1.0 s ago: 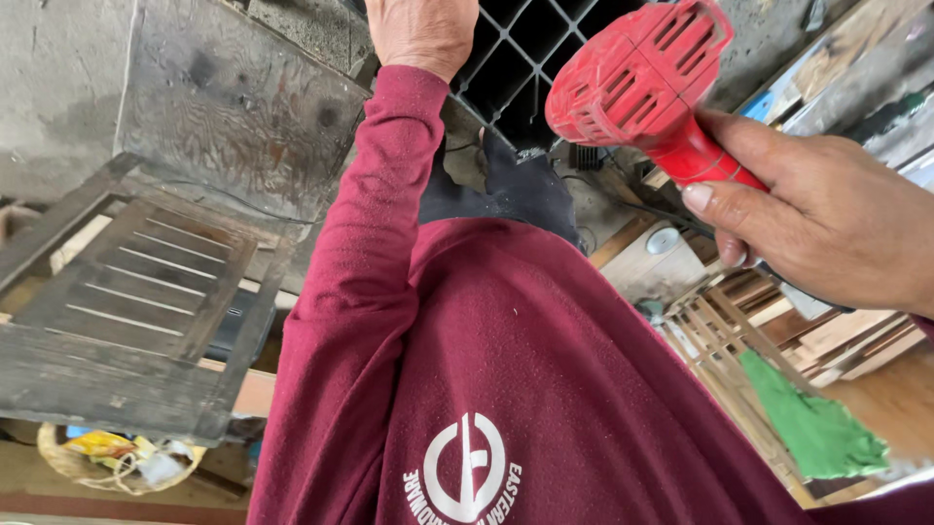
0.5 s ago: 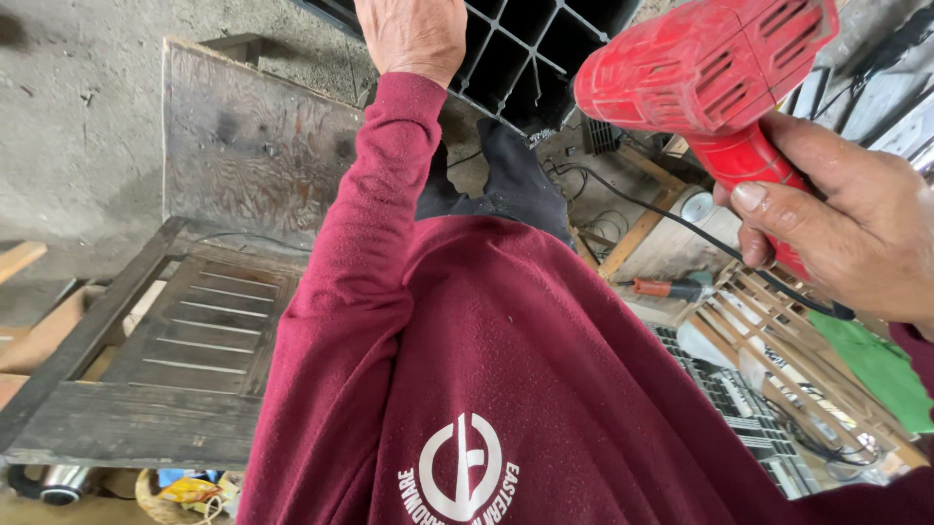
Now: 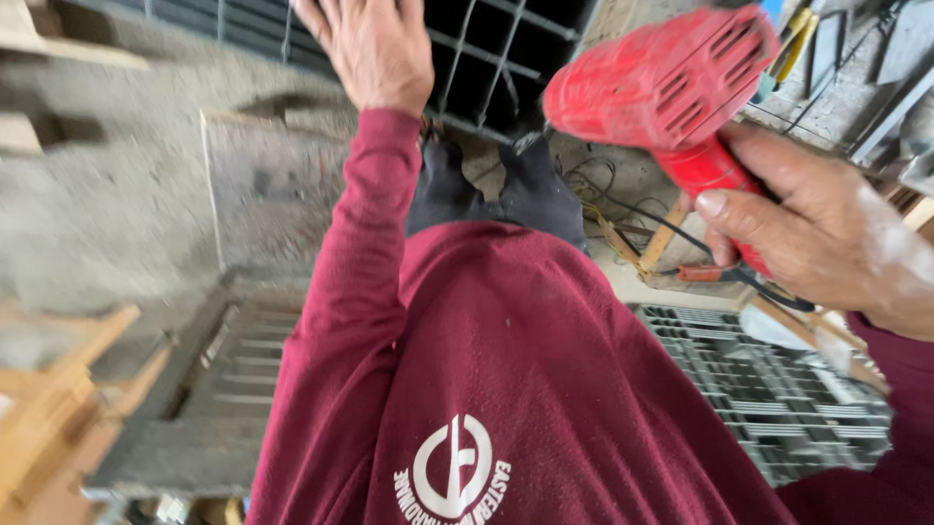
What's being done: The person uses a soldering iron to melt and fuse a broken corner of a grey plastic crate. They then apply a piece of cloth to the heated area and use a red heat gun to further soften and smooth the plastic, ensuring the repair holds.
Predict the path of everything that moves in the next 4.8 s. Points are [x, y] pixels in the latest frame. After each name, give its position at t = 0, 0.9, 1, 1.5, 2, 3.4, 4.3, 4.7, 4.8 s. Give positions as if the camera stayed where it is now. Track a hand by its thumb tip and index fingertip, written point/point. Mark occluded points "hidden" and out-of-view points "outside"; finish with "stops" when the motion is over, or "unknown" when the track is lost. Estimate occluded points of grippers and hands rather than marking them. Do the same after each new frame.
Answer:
red heat gun: [671, 90] outside outside outside outside outside outside outside outside
left hand: outside [912, 102]/[921, 40] [918, 77]/[915, 27] [833, 45]/outside [840, 7]/outside outside outside outside outside
right hand: [714, 206]/[684, 178] [792, 90]/[880, 15] [809, 68]/outside [836, 40]/outside outside outside [916, 43]/[886, 55] outside outside

